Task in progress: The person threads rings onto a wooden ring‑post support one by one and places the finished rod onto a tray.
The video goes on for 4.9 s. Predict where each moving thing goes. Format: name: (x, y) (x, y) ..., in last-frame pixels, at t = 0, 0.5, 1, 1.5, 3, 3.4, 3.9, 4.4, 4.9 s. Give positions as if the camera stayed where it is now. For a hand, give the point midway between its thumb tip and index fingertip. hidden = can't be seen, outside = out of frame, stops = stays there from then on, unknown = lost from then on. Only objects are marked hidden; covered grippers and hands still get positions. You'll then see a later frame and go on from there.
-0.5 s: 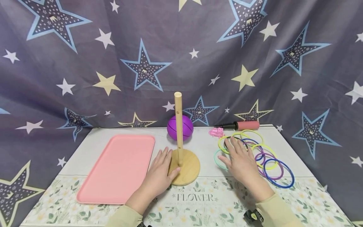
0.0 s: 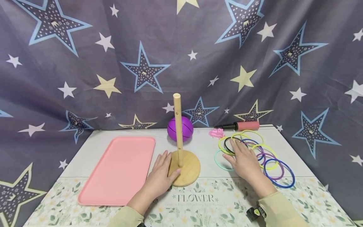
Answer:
wooden ring post with round base: (180, 150) (180, 150) (183, 151) hidden hidden (189, 152) stops
purple plastic ring: (269, 166) (269, 166) (269, 166) (269, 166) (269, 166) (269, 168) (266, 166) (260, 159) (256, 152)
right hand: (223, 146) (227, 146) (229, 146) (234, 146) (258, 150) (259, 152) (261, 153) (262, 148) (262, 142)

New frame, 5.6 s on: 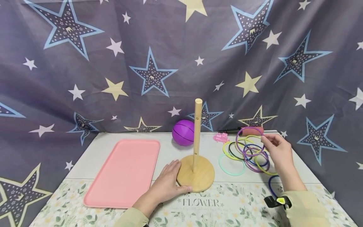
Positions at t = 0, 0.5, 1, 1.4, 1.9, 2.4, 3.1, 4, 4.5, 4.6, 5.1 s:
purple plastic ring: (250, 141) (240, 130) (232, 120) (223, 116) (208, 114) (202, 116) (199, 116) (195, 131) (197, 140) (198, 142) (198, 150)
right hand: (257, 136) (247, 125) (239, 118) (232, 114) (220, 113) (214, 115) (210, 116) (204, 129) (205, 135) (205, 137) (204, 143)

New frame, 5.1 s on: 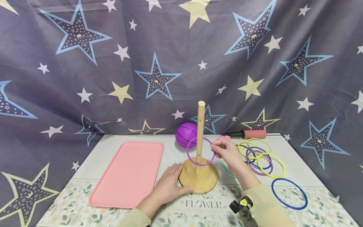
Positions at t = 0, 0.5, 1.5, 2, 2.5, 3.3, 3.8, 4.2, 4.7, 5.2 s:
purple plastic ring: (201, 151) (200, 159) (199, 171) stops
right hand: (207, 145) (205, 152) (203, 162) (203, 163) (203, 163) (202, 162) (208, 158) (222, 154) (245, 156) (264, 164)

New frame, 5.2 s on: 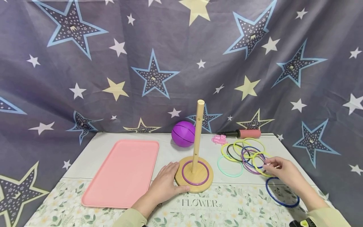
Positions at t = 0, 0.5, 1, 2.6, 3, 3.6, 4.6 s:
blue plastic ring: (282, 192) (282, 192) (282, 192) (287, 195) (284, 193) (279, 185) (254, 162)
right hand: (259, 164) (273, 169) (280, 178) (281, 182) (279, 180) (277, 171) (257, 151)

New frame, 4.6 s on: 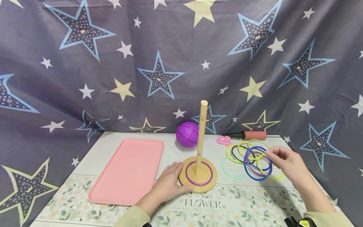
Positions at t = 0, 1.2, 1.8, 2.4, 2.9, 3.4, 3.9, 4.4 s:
blue plastic ring: (258, 163) (230, 143) (218, 136) (207, 123) (204, 116) (203, 115) (202, 119) (201, 130)
right hand: (261, 153) (236, 132) (225, 125) (217, 117) (216, 115) (215, 115) (214, 118) (212, 127)

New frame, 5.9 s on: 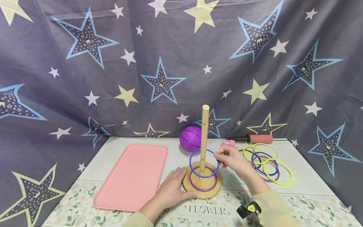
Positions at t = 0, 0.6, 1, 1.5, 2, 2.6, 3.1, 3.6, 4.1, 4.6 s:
blue plastic ring: (204, 163) (204, 172) (205, 175) stops
right hand: (210, 155) (209, 163) (209, 166) (209, 168) (209, 168) (209, 168) (209, 166) (222, 159) (241, 152) (260, 149)

